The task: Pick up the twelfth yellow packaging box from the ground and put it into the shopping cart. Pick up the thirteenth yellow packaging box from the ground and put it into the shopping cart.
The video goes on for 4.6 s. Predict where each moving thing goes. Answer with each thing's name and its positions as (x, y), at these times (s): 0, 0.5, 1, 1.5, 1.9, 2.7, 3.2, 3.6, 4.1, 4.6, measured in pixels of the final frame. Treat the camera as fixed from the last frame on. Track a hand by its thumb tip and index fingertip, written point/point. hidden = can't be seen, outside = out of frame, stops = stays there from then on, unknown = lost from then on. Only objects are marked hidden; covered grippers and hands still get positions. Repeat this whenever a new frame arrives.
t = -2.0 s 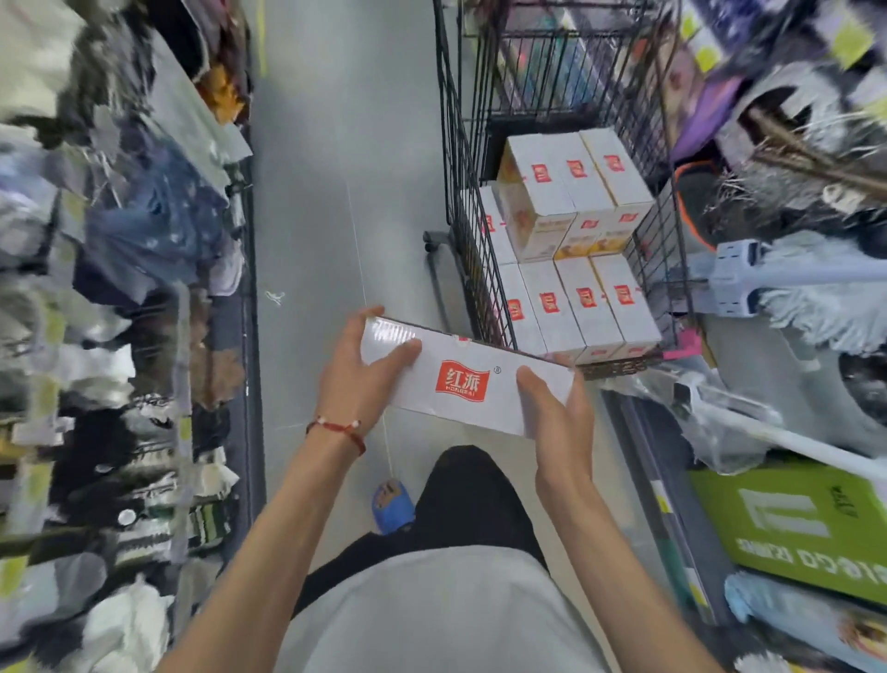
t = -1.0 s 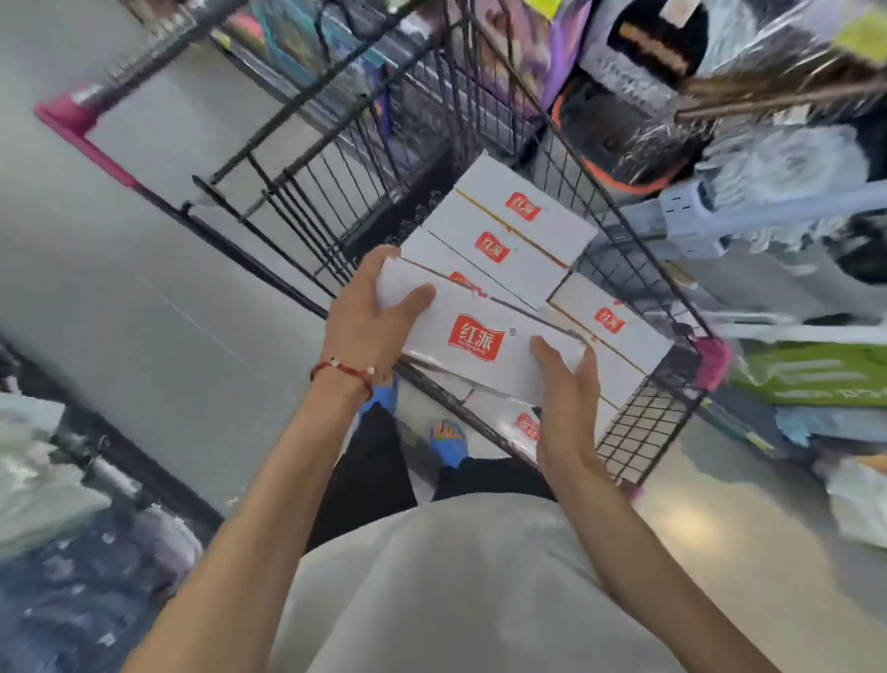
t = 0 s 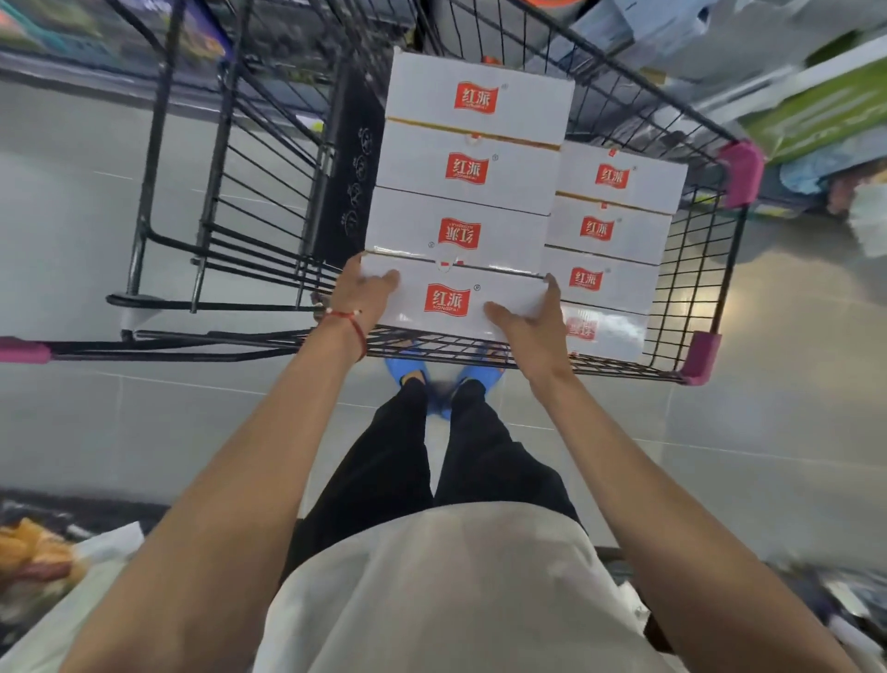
left hand: (393, 271)/(379, 258) (394, 281)/(384, 263) (419, 272)/(420, 235) (614, 313)/(641, 296) (840, 497)/(878, 497) outside outside outside outside outside
right hand: (486, 305)/(540, 274) (484, 318)/(523, 280) (572, 315)/(575, 294) (695, 420)/(715, 404) (863, 596)/outside outside outside outside outside outside

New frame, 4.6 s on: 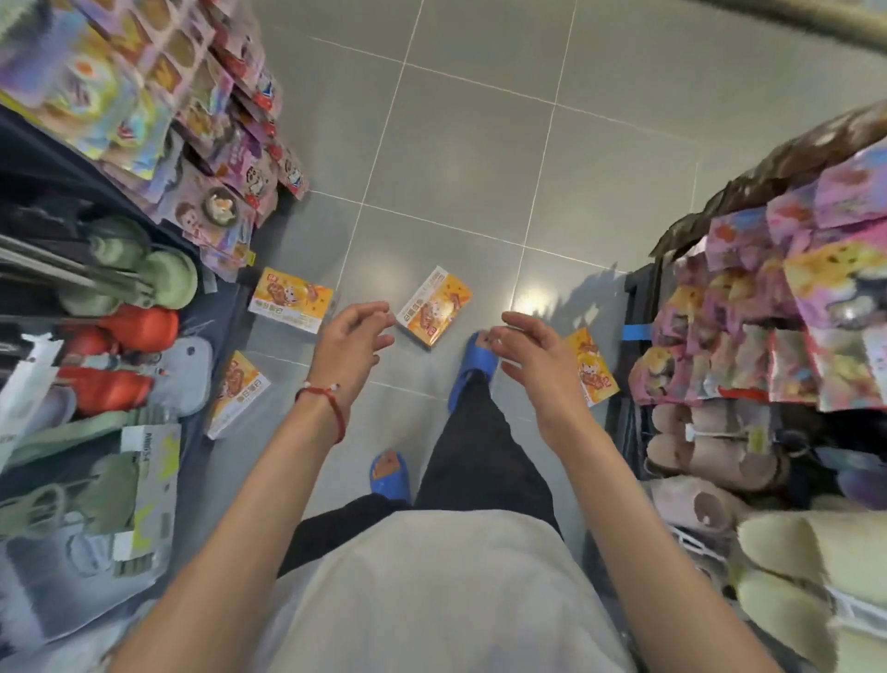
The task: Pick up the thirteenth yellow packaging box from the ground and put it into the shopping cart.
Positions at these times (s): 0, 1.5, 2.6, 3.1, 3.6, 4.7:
yellow and white snack box: (434, 307) (433, 308) (427, 312) (402, 287) (303, 239) outside
left hand: (385, 313)/(391, 306) (411, 307)/(404, 322) (391, 296)/(387, 307) (359, 276)/(364, 285) (232, 242)/(246, 254) outside
right hand: (501, 333)/(499, 318) (452, 283)/(460, 276) (438, 278)/(441, 283) (417, 253)/(422, 249) (325, 191)/(318, 184) outside

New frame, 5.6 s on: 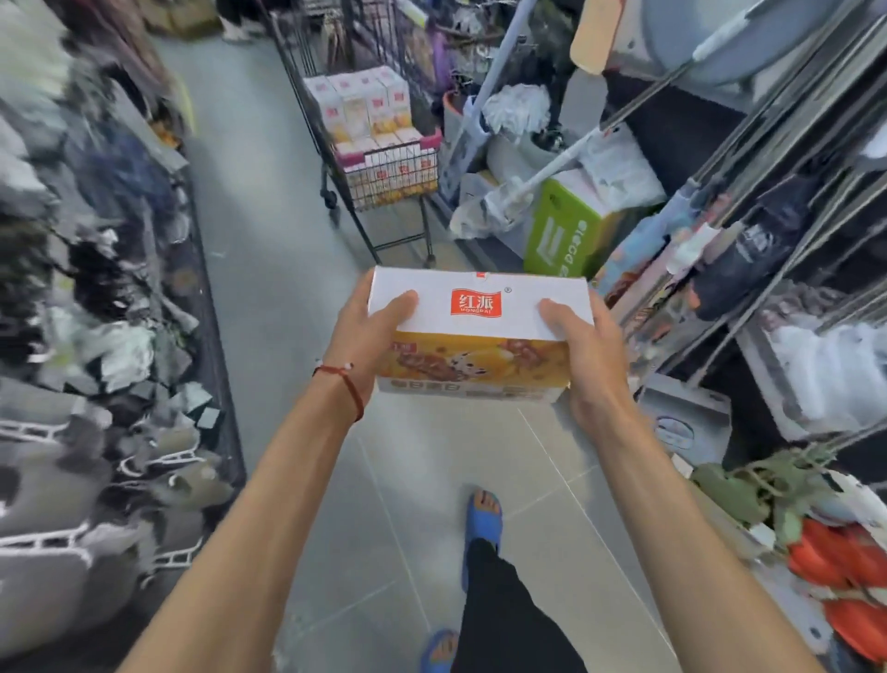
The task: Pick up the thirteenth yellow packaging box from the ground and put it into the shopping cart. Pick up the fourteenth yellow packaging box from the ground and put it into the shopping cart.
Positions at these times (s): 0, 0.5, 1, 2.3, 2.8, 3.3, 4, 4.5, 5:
yellow and white snack box: (474, 333) (416, 204) (350, 117) (405, 71) (410, 112) stops
left hand: (407, 290)/(399, 273) (361, 170)/(352, 166) (301, 83)/(297, 82) (384, 43)/(388, 42) (398, 71)/(404, 83) (406, 92)/(411, 92) (396, 91)/(404, 85) (394, 75)/(403, 78) (383, 72)/(391, 77)
right hand: (542, 306)/(546, 289) (458, 159)/(462, 153) (376, 80)/(383, 78) (411, 50)/(426, 45) (406, 94)/(430, 117) (413, 107)/(435, 116) (409, 102)/(424, 112) (408, 97)/(414, 101) (364, 82)/(372, 87)

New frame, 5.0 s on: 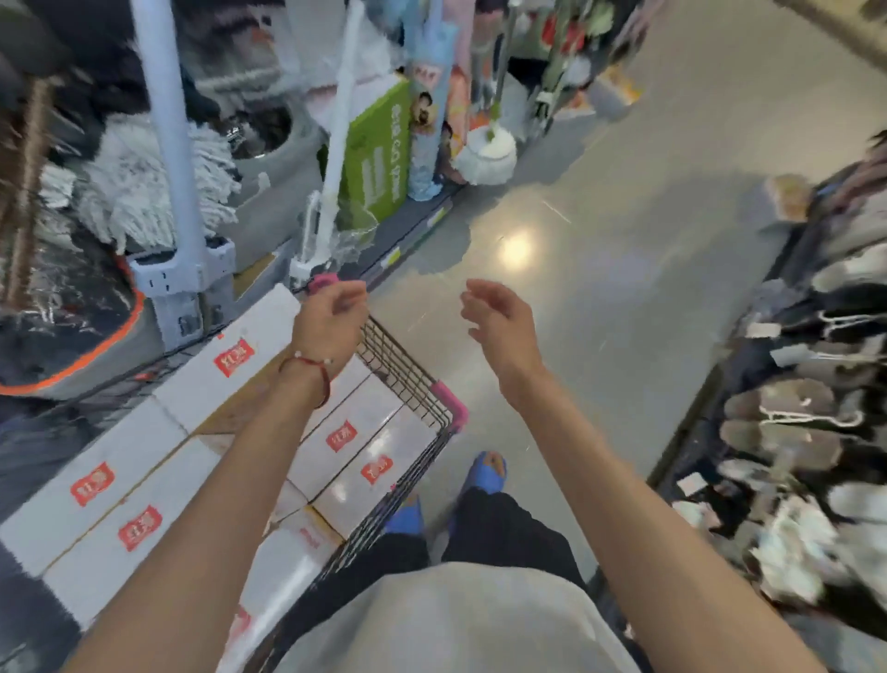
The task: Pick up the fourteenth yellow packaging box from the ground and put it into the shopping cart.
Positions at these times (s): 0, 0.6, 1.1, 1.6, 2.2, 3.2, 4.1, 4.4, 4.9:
left hand: (365, 305)/(369, 289) (756, 344)/(773, 334) outside outside outside outside outside (880, 72)/(875, 81) (807, 145)/(794, 153)
right hand: (465, 302)/(463, 289) (832, 390)/(827, 366) outside outside outside outside outside outside (811, 175)/(808, 182)

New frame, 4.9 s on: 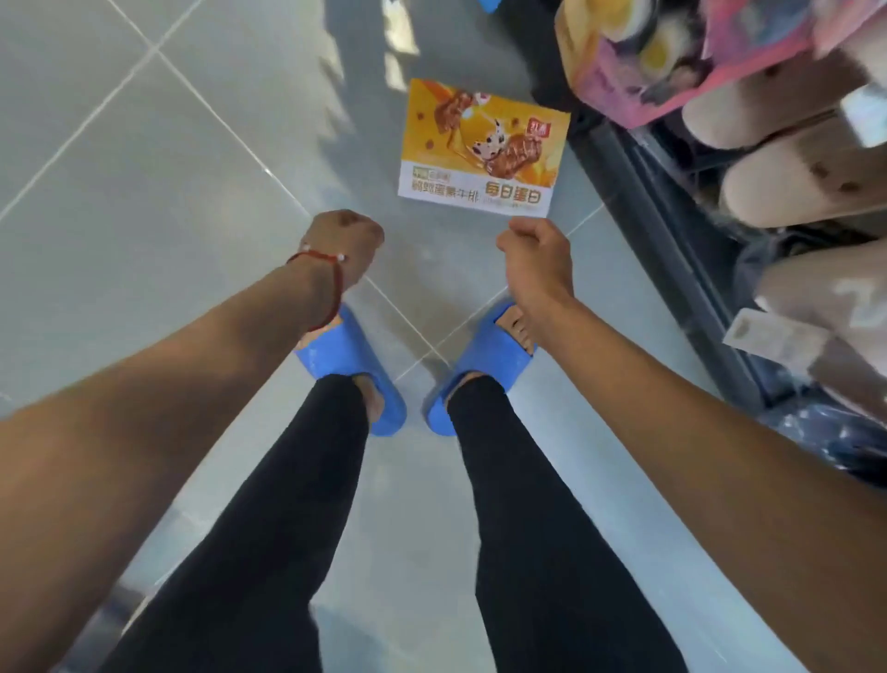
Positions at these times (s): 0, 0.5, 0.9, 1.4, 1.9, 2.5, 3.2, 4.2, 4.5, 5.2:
yellow and white snack box: (482, 148) (484, 145) (474, 210) (379, 310) hidden hidden hidden hidden hidden outside
left hand: (382, 236)/(384, 240) (431, 137)/(422, 142) (431, 197)/(412, 209) (182, 236)/(270, 286) unknown
right hand: (503, 238)/(505, 221) (530, 147)/(533, 165) (524, 187)/(535, 219) (476, 201)/(517, 262) unknown

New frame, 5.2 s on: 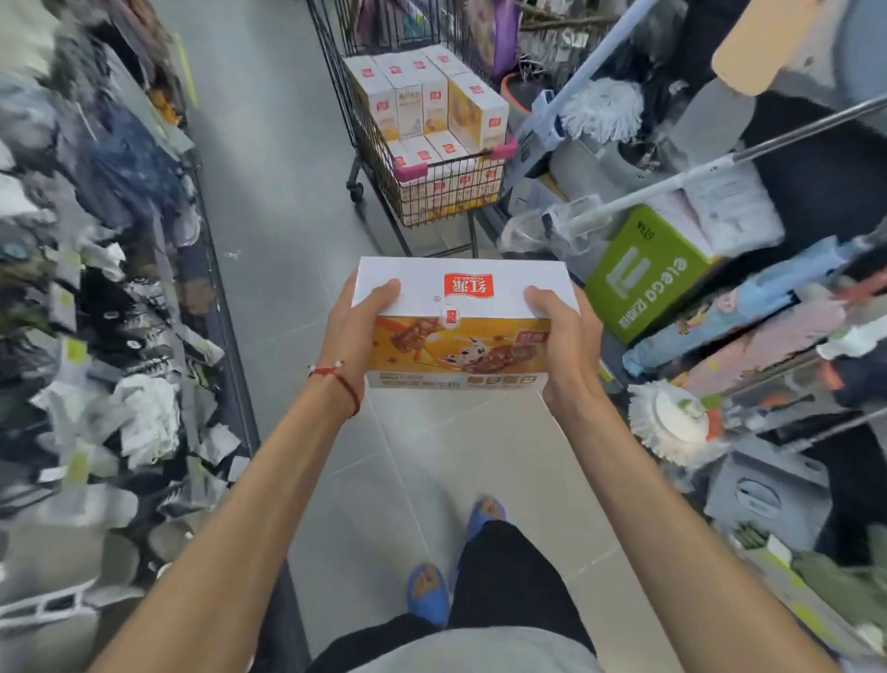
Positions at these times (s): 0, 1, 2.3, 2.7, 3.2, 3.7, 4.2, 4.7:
yellow and white snack box: (462, 322) (419, 107) (459, 112) (455, 125) (453, 135) (454, 133) (453, 124) (453, 124)
left hand: (389, 279)/(389, 277) (376, 39)/(374, 47) (439, 53)/(450, 56) (442, 70)/(447, 72) (429, 90)/(446, 78) (428, 92)/(444, 81) (441, 67)/(455, 73) (440, 105)/(466, 110)
right hand: (530, 296)/(533, 280) (449, 51)/(459, 54) (454, 76)/(482, 86) (451, 98)/(473, 104) (453, 108)/(469, 118) (450, 102)/(465, 111) (442, 102)/(453, 102) (420, 115)/(434, 126)

